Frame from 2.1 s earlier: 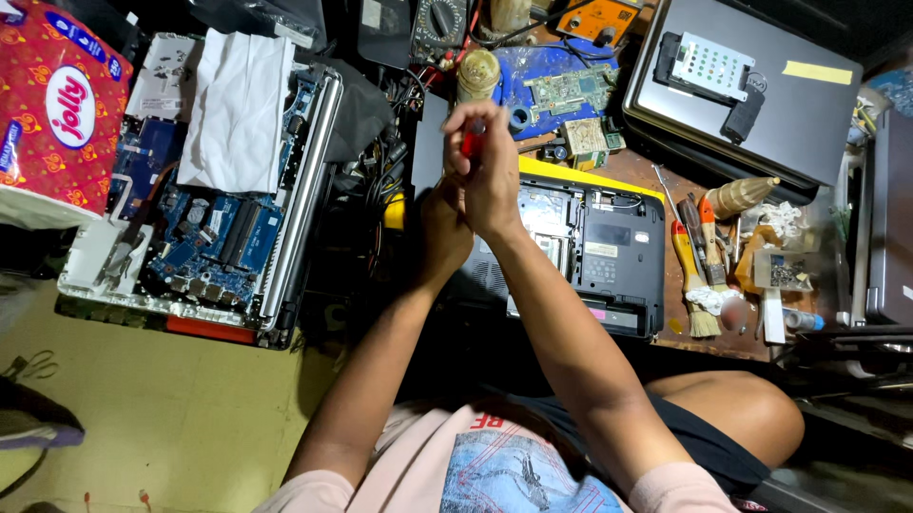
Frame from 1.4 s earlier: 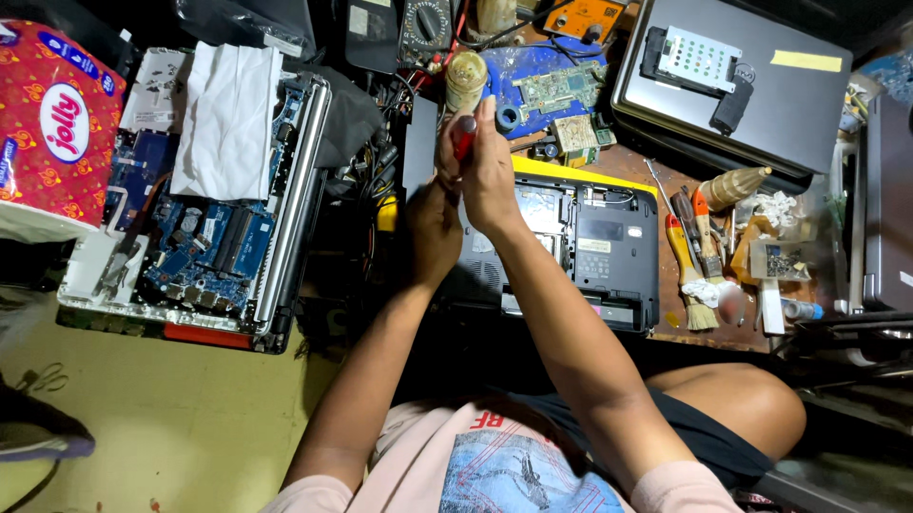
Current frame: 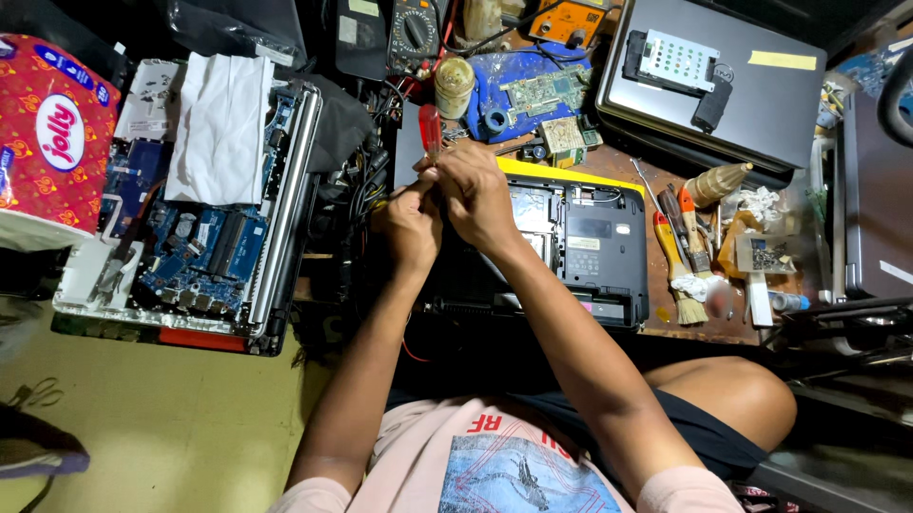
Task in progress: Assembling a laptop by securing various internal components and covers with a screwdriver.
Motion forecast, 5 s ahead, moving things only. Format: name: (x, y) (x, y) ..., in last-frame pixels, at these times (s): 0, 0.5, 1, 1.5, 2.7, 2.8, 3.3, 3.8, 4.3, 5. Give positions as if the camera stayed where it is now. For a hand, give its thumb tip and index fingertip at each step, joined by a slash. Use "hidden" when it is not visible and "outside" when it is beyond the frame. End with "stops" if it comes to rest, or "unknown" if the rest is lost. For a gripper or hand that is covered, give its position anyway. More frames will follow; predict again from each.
red-handled screwdriver: (431, 154) (432, 152) (443, 150) (535, 137) (588, 197) (581, 208) (549, 179) (510, 170) (508, 158) (506, 174)
left hand: (439, 191)/(441, 188) (440, 189)/(444, 182) (440, 184)/(449, 178) (452, 204)/(450, 202) (488, 196)/(492, 209) (480, 189)/(488, 205) (440, 186)/(456, 192) (490, 207)/(492, 206) (489, 200)/(495, 202) (483, 204)/(495, 210)
right hand: (430, 170)/(426, 168) (425, 171)/(423, 171) (431, 172)/(424, 163) (494, 153)/(487, 145) (557, 189)/(548, 187) (545, 192)/(538, 191) (518, 190)/(514, 194) (489, 197)/(484, 193) (525, 136)/(497, 137) (550, 148)/(497, 143)

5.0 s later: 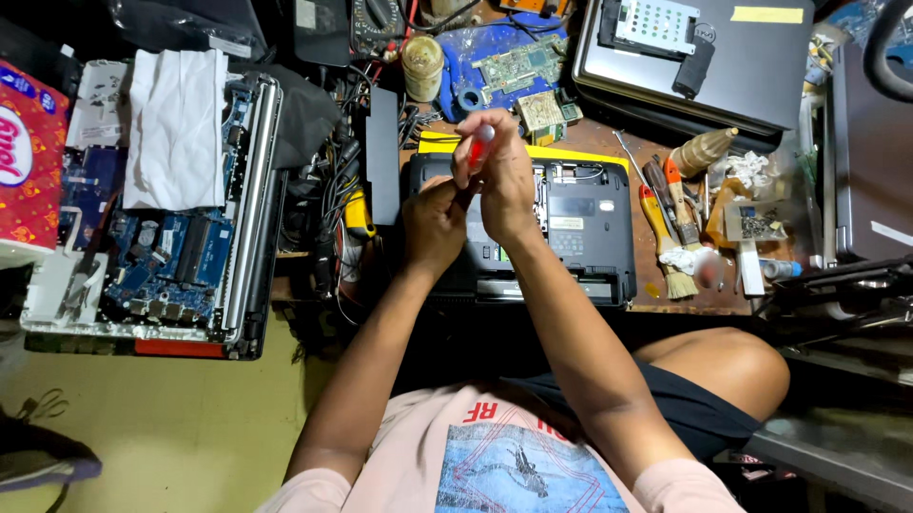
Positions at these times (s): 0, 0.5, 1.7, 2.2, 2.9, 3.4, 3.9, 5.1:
red-handled screwdriver: (475, 161) (477, 163) (465, 159) (465, 157) (515, 146) (591, 180) (624, 192) (555, 245)
left hand: (457, 194)/(470, 199) (463, 193)/(474, 205) (461, 194)/(462, 184) (458, 191)/(460, 187) (457, 205)/(450, 183) (464, 209)/(465, 213) (449, 218)/(457, 207) (454, 229)/(464, 232)
right hand: (514, 132)/(461, 129) (450, 176)/(444, 157) (454, 176)/(445, 174) (454, 178)/(446, 180) (485, 170)/(469, 160) (564, 191)/(556, 175) (604, 196)/(606, 186) (531, 263)/(535, 264)

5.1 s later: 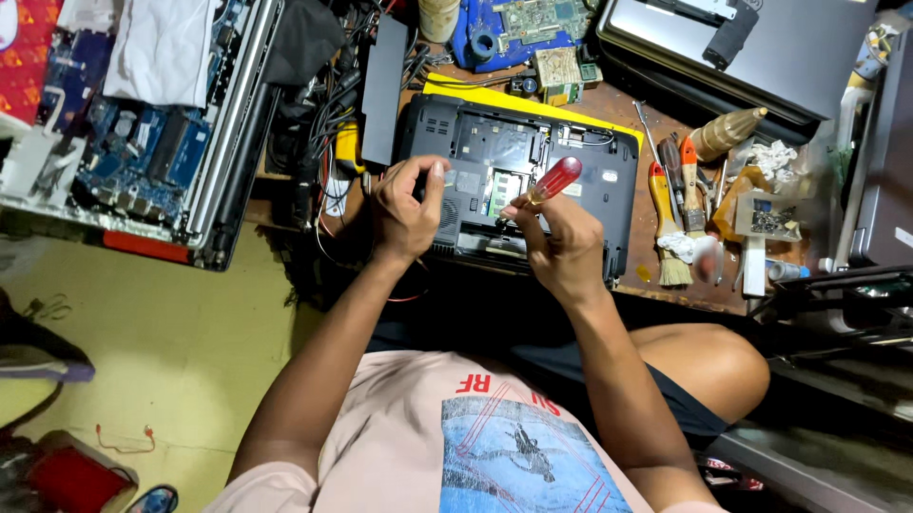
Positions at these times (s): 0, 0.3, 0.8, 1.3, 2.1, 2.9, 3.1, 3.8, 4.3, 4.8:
red-handled screwdriver: (538, 194) (525, 194) (543, 180) (564, 171) (547, 199) (543, 202) (538, 192) (539, 203) (534, 191) (527, 199)
left hand: (436, 163)/(446, 169) (446, 179)/(459, 169) (506, 209)/(523, 215) (514, 202)/(523, 208) (511, 209)/(523, 209) (506, 209)/(516, 210) (502, 207)/(513, 214) (504, 212)/(517, 216) (512, 210)/(514, 212) (509, 214)/(506, 217)
right hand: (510, 210)/(514, 211) (502, 212)/(506, 215) (560, 164)/(535, 149) (587, 153)/(553, 164) (600, 172)/(540, 181) (612, 174)/(541, 196) (582, 182)/(555, 160) (602, 176)/(522, 185) (508, 198)/(514, 192) (500, 207)/(501, 198)

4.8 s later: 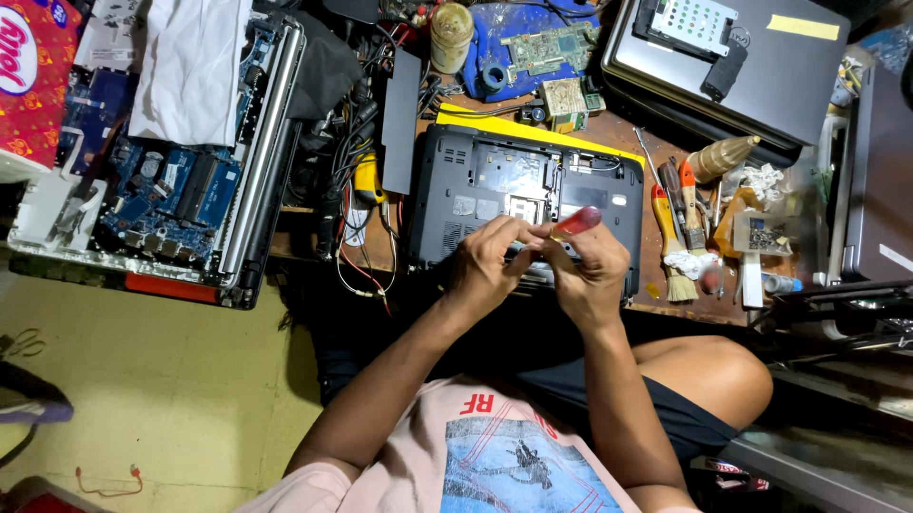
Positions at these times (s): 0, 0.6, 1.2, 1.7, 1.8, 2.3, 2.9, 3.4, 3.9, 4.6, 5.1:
red-handled screwdriver: (559, 231) (633, 216) (646, 216) (511, 176) (480, 170) (415, 161) (433, 160) (447, 144) (431, 162) (430, 165) (433, 155)
left hand: (540, 245)/(536, 247) (523, 255)/(519, 244) (531, 228)/(545, 219) (401, 204)/(411, 180) (386, 209)/(400, 187) (423, 199)/(424, 189) (413, 193)/(431, 196) (425, 183)/(442, 178) (417, 194)/(436, 181) (423, 191)/(425, 196) (418, 191)/(428, 191)
right hand: (535, 239)/(537, 232) (607, 214)/(593, 216) (620, 222)/(611, 221) (483, 186)/(480, 185) (459, 181)/(455, 182) (400, 173)/(412, 166) (425, 120)/(417, 133) (485, 116)/(431, 129) (460, 142)/(397, 147) (417, 181)/(404, 164) (424, 174)/(409, 162)

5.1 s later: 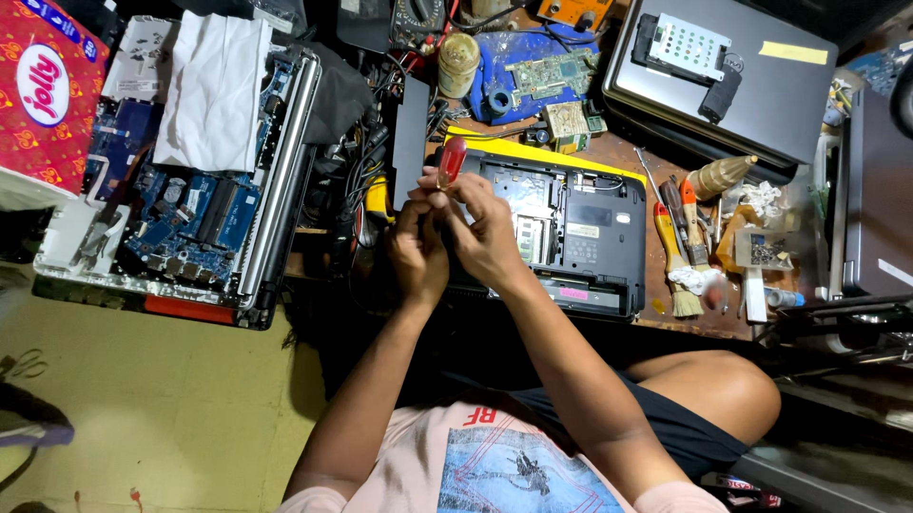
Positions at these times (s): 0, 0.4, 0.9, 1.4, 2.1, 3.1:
red-handled screwdriver: (445, 180) (444, 184) (442, 174) (442, 170) (472, 169) (504, 221)
left hand: (430, 214)/(440, 214) (433, 214)/(444, 208) (432, 216)/(444, 207) (448, 212)/(441, 210) (454, 209)/(436, 197) (404, 251)/(427, 234)
right hand: (438, 198)/(424, 187) (434, 194)/(418, 190) (434, 192)/(422, 192) (424, 207)/(418, 186) (445, 194)/(440, 199) (467, 237)/(468, 233)

